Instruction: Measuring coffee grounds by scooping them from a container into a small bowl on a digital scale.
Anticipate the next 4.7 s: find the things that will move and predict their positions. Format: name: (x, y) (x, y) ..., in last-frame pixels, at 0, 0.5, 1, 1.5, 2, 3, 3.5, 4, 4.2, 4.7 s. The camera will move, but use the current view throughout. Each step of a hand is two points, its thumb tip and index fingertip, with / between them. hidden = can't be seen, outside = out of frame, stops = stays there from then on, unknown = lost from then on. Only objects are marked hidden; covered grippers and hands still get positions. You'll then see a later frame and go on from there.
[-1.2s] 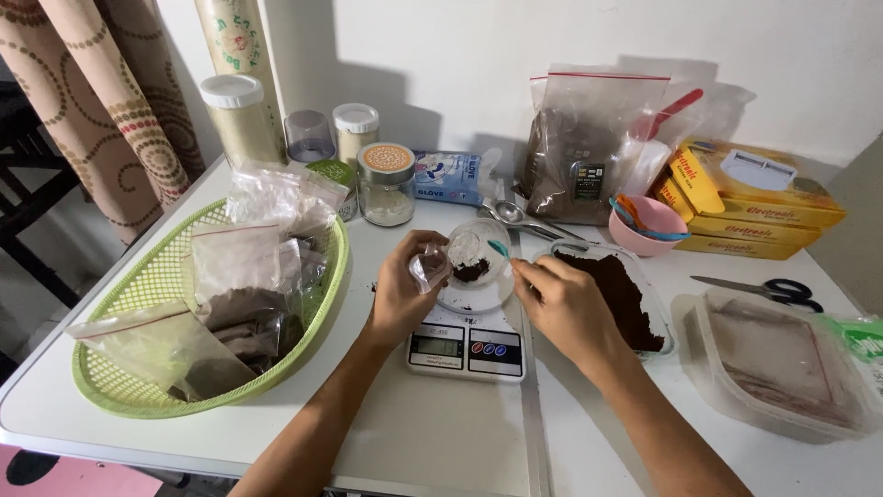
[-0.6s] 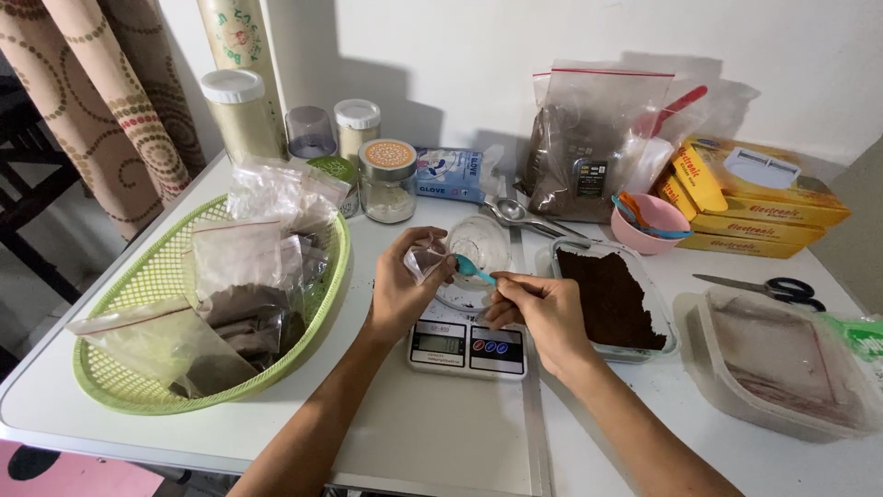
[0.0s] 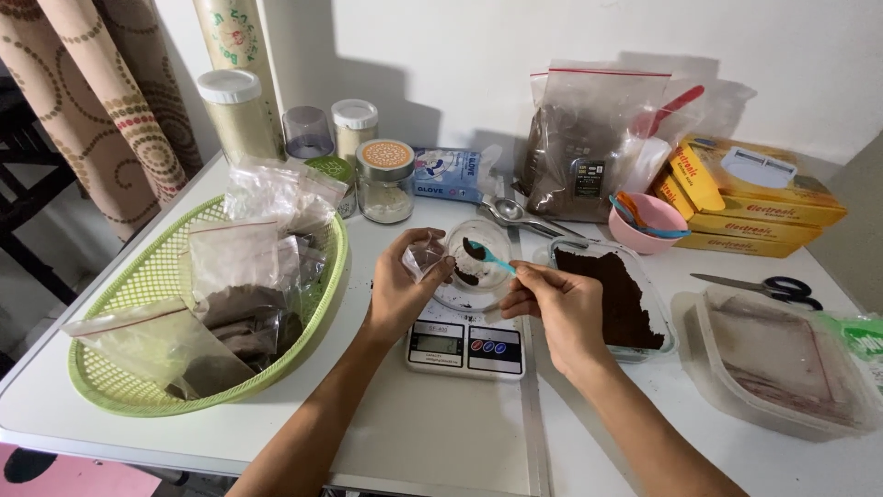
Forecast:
small teal plastic spoon: (491, 258) (489, 247) (459, 257) (462, 252) (454, 248) (485, 265) (501, 276) (474, 280) (471, 279) (473, 271)
left hand: (454, 259)/(442, 236) (454, 260)/(443, 233) (454, 266)/(434, 220) (456, 265)/(439, 222) (454, 265)/(440, 227) (452, 266)/(453, 239) (452, 266)/(452, 235) (447, 256)/(442, 224) stops
right hand: (520, 271)/(514, 263) (517, 255)/(512, 248) (492, 256)/(485, 257) (472, 243)/(468, 249) (462, 248)/(453, 242) (508, 278)/(498, 279) (512, 281)/(505, 282) (501, 294)/(483, 292) (492, 297)/(480, 287) (495, 285)/(487, 277)

